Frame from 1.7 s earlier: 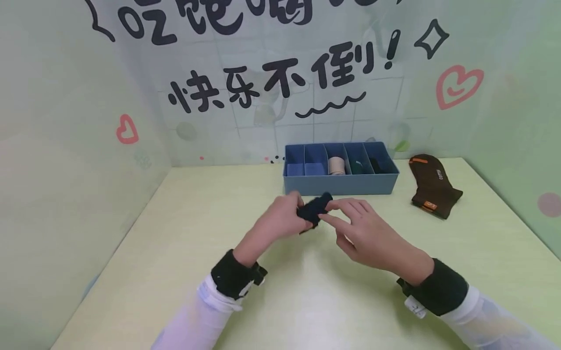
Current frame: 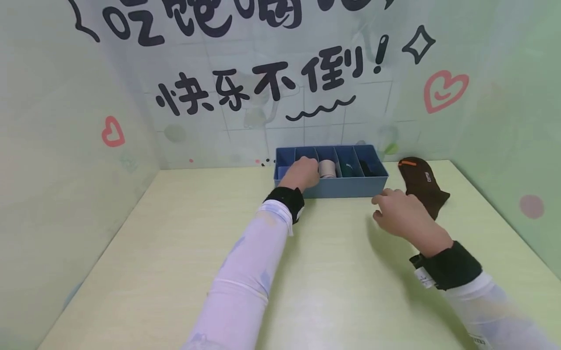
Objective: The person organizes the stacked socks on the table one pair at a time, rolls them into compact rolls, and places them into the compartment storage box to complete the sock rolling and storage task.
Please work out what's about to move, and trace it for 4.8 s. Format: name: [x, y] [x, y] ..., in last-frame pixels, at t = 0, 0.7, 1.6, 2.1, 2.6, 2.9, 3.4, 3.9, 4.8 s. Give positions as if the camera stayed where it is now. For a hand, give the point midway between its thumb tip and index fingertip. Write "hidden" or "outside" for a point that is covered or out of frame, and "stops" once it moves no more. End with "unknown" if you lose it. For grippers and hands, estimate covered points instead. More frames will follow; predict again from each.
brown socks with orange stripes: [423, 186] [422, 197] [373, 229] [363, 230] [363, 230] [353, 232] [319, 234] stops
left hand: [311, 174] [313, 176] [321, 267] [318, 275] [316, 265] [305, 250] [311, 263] [319, 283] [309, 273]
right hand: [367, 208] [392, 218] [336, 262] [337, 264] [339, 269] [336, 273] [328, 285] [327, 278] [327, 272]

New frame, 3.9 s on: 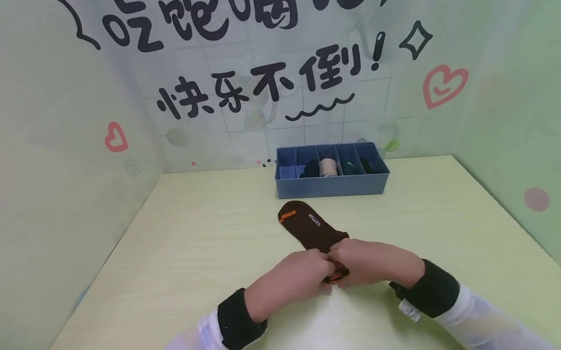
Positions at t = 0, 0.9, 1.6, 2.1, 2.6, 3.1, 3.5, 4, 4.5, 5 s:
left hand: [321, 281] [311, 271] [309, 267] [311, 262] [310, 264] [306, 264] [305, 263] [313, 267] [313, 266] [313, 263]
right hand: [329, 275] [329, 270] [328, 267] [330, 260] [329, 263] [329, 258] [331, 261] [328, 262] [330, 262] [332, 259]

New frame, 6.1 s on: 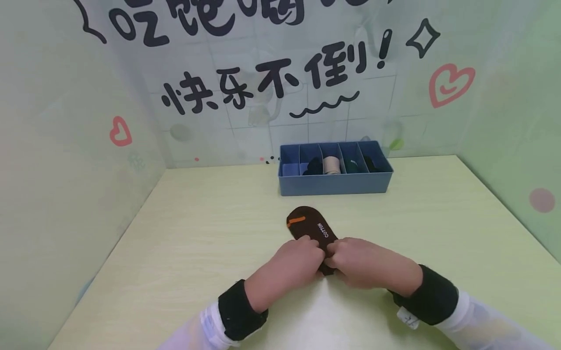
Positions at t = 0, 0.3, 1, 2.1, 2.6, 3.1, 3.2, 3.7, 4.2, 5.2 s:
brown socks with orange stripes: [317, 235] [316, 242] [317, 240] [317, 239] [317, 238] [314, 238] [314, 238] [312, 236] [315, 234] [327, 247]
right hand: [326, 265] [328, 275] [330, 266] [330, 265] [330, 258] [327, 253] [326, 253] [326, 251] [329, 248] [337, 257]

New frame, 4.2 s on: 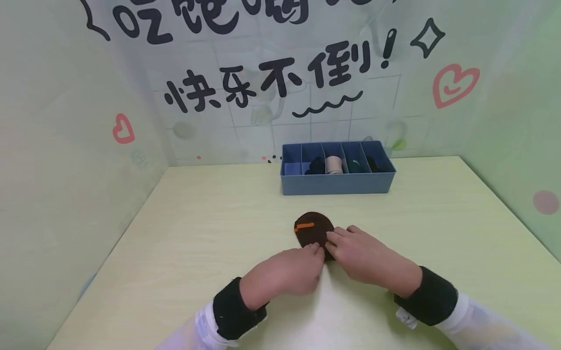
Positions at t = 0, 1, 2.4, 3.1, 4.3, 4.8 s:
brown socks with orange stripes: [316, 234] [329, 247] [328, 246] [328, 246] [336, 260] [337, 256]
left hand: [316, 259] [324, 271] [322, 268] [322, 270] [332, 282] [325, 264]
right hand: [330, 248] [338, 257] stops

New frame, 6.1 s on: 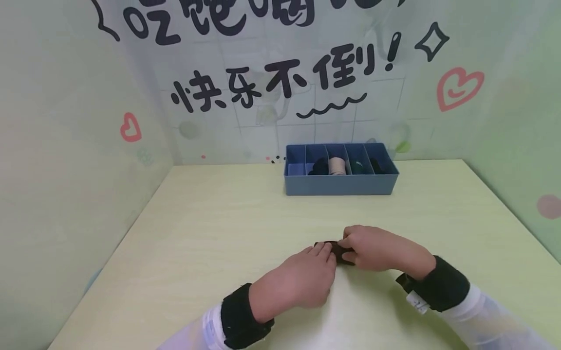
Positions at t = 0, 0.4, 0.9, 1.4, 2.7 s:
brown socks with orange stripes: [338, 253] [339, 253] [335, 255] [321, 179] [292, 156]
left hand: [326, 267] [322, 271] [320, 279] [311, 176] [286, 158]
right hand: [337, 253] [338, 257] [335, 253] [320, 182] unknown

